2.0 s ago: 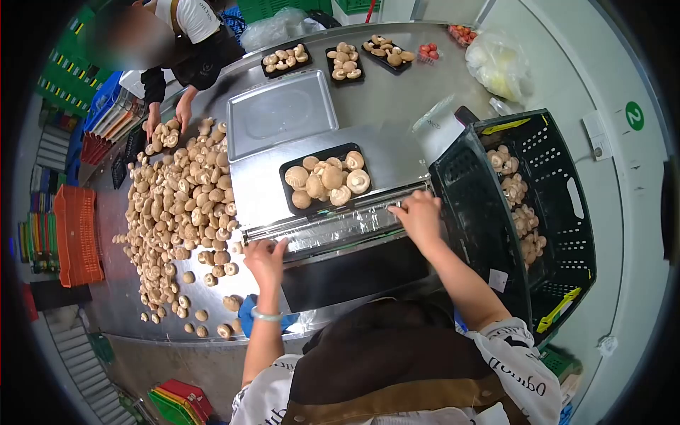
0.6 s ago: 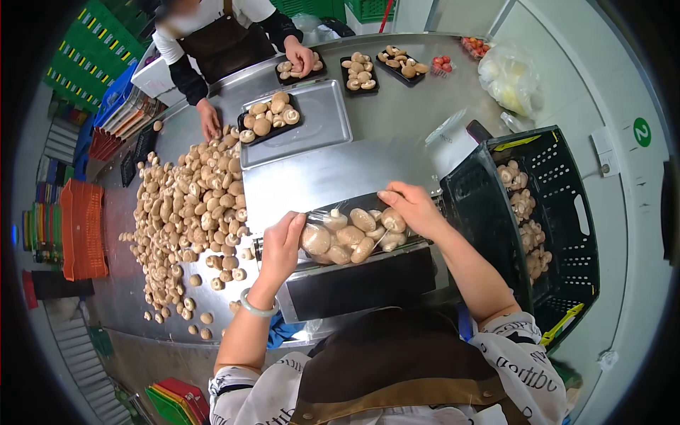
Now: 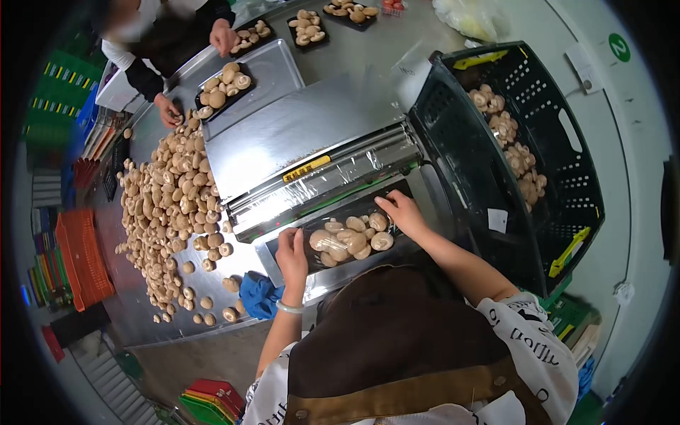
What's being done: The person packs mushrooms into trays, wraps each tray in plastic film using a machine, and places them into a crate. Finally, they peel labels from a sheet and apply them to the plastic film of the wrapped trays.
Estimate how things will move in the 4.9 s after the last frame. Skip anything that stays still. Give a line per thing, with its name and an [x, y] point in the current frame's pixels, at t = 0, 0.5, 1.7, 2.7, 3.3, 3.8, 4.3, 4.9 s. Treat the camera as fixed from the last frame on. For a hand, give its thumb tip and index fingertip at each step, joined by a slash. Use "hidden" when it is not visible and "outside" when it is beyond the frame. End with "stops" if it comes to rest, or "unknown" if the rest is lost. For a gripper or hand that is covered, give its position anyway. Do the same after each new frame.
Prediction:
black tray of mushrooms: [350, 237] [352, 235] [423, 320] [549, 213] [545, 210] stops
left hand: [302, 233]/[299, 234] [301, 238]/[295, 235] [420, 320]/[439, 296] [528, 199]/[541, 202] [520, 205]/[533, 201] [538, 186]/[552, 179] [205, 121]/[206, 118] [196, 97]/[200, 106]
right hand: [377, 200]/[387, 202] [392, 214]/[401, 204] [445, 270]/[439, 266] [557, 203]/[566, 215] [558, 200]/[562, 205] [559, 185]/[568, 185] [375, 72]/[368, 58] [236, 73]/[244, 64]

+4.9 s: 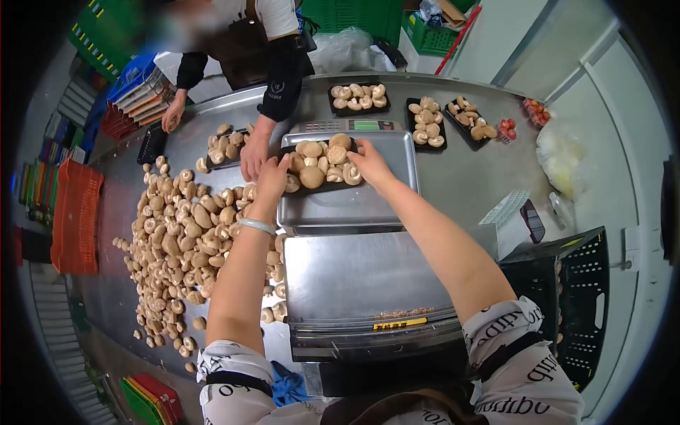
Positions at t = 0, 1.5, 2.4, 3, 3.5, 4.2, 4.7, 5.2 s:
black tray of mushrooms: [322, 165] [411, 286] [394, 280] [394, 280] [392, 319] [399, 374] [406, 382] [431, 383]
clear plastic wrapping film: [406, 334] [406, 334] [397, 332] [391, 255] [389, 307] [398, 322] stops
left hand: [284, 154]/[281, 163] [400, 322]/[402, 277] [338, 342]/[327, 346] [348, 256]/[345, 257] [362, 308]/[358, 307] [373, 372]/[361, 377] [351, 378]/[346, 379] [435, 379]/[448, 366]
right hand: [348, 153]/[357, 142] [439, 326]/[451, 304] [455, 326]/[463, 324] [462, 241]/[458, 239] [446, 299]/[439, 296] [449, 360]/[444, 360] [467, 380]/[470, 375] [439, 392]/[437, 382]

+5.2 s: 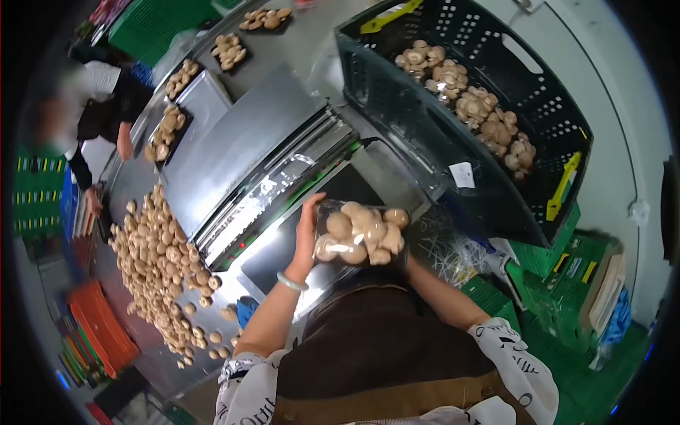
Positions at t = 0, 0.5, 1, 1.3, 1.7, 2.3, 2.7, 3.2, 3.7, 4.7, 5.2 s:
black tray of mushrooms: [360, 235] [402, 298] [450, 55] [389, 81] hidden hidden hidden hidden hidden hidden hidden
black tray of mushrooms: [167, 134] [167, 134] [167, 134] [167, 134] [167, 134] [170, 128] [187, 132] [216, 155] stops
clear plastic wrapping film: [276, 193] [276, 193] [276, 193] [276, 193] [276, 193] [276, 193] [276, 193] [276, 193] [276, 193] [271, 198] [211, 160]
left hand: [325, 221]/[323, 198] [405, 288]/[412, 269] [322, 165]/[320, 157] [286, 159]/[281, 152] [144, 163]/[152, 162] [150, 141]/[153, 144] [167, 153]/[160, 152] [204, 184]/[190, 180] [219, 183]/[185, 155] [213, 239]/[208, 247] [128, 215]/[137, 217]
right hand: [374, 239]/[368, 230] [420, 263]/[412, 237] [461, 47]/[452, 53] [398, 73]/[397, 81] [413, 23]/[415, 16] [172, 116]/[178, 98] [197, 119]/[203, 93] [239, 149]/[245, 116] [232, 156]/[226, 113] [305, 147]/[318, 138] [249, 69]/[248, 80]

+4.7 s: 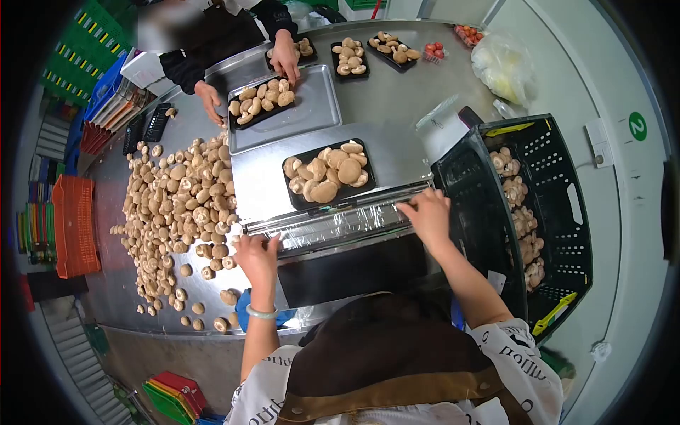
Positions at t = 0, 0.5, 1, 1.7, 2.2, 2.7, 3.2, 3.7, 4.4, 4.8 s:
black tray of mushrooms: [328, 174] [328, 174] [332, 188] [354, 270] [361, 284] [387, 302] [408, 332] [462, 363] [501, 217] [492, 206]
clear plastic wrapping film: [340, 225] [334, 177] [331, 184] [349, 251] [341, 227] stops
left hand: [273, 236]/[264, 241] [219, 181]/[229, 188] [296, 165]/[297, 172] [293, 248]/[300, 256] [318, 273]/[313, 273] [321, 276]/[317, 270] [409, 322]/[413, 292] [452, 358]/[466, 341] [512, 201]/[512, 191] [510, 202]/[514, 190]
right hand: [402, 206]/[415, 204] [433, 142]/[426, 149] [354, 153]/[356, 154] [396, 214]/[393, 222] [395, 250]/[400, 255] [441, 285]/[445, 283] [398, 308]/[390, 306] [471, 359]/[471, 330] [510, 214]/[502, 214] [490, 215]/[488, 219]

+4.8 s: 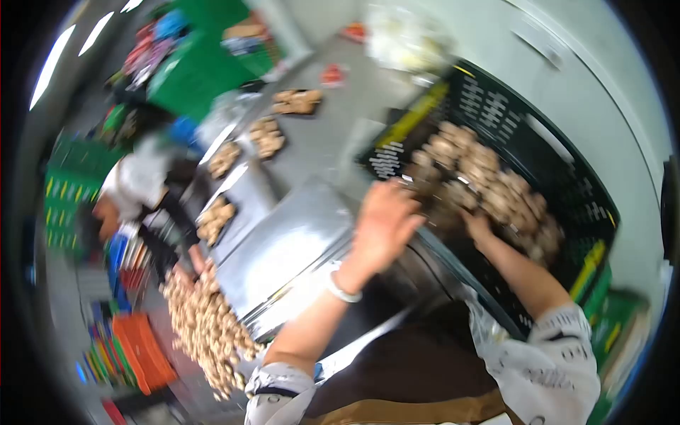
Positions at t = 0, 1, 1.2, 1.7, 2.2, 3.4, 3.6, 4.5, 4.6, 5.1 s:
black tray of mushrooms: [216, 220] [216, 220] [218, 216] [240, 241] [258, 259] [247, 273] [247, 273] [268, 298] [258, 310] [328, 335]
clear plastic wrapping film: [305, 298] [305, 298] [305, 298] [305, 298] [305, 298] [290, 302] [237, 289] [282, 286] [274, 295] [311, 286]
left hand: [417, 220]/[415, 204] [192, 237]/[201, 238] [198, 227]/[205, 228] [223, 260]/[221, 254] [261, 276]/[237, 257] [243, 325]/[248, 331] [184, 317]/[192, 319] [240, 296]/[249, 301] [229, 308]/[241, 316] [295, 328]/[299, 334]
right hand: [458, 209]/[463, 211] [231, 206]/[235, 189] [222, 206]/[227, 192] [250, 234]/[250, 213] [278, 266]/[267, 245] [321, 270]/[330, 275] [269, 244]/[273, 252] [277, 267]/[289, 264] [270, 276]/[284, 275] [340, 302]/[353, 297]

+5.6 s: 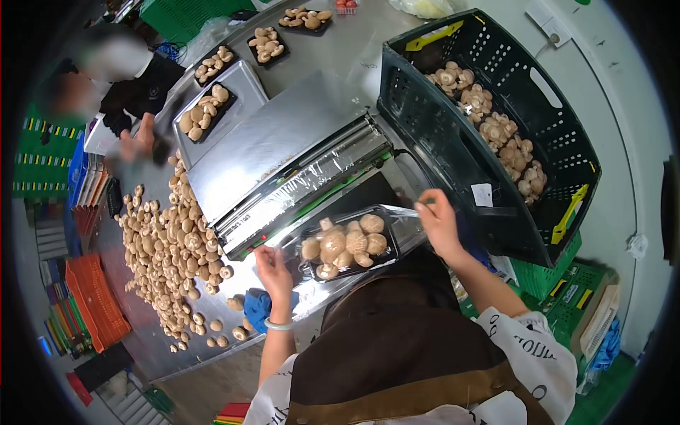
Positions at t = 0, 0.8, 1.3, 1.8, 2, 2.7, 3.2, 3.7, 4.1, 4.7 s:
black tray of mushrooms: [346, 243] [424, 317] [537, 193] [481, 158] [476, 158] hidden hidden hidden hidden hidden
black tray of mushrooms: [205, 112] [205, 112] [205, 112] [205, 112] [205, 112] [205, 112] [210, 110] [228, 133] [253, 156] [255, 156]
left hand: [278, 249]/[274, 249] [420, 295]/[440, 262] [444, 210]/[447, 195] [397, 172]/[397, 169] [369, 187]/[370, 184] [176, 183]/[178, 179] [186, 120]/[183, 126] [199, 143]/[190, 143] [223, 165]/[205, 160] [251, 163]/[221, 146]
right hand: [416, 206]/[419, 200] [417, 267]/[404, 268] [542, 188]/[528, 162] [497, 151]/[491, 154] [484, 159]/[478, 164] [346, 44]/[345, 44] [220, 89]/[226, 83] [249, 112]/[250, 97] [278, 132]/[275, 109] [260, 151]/[254, 132]

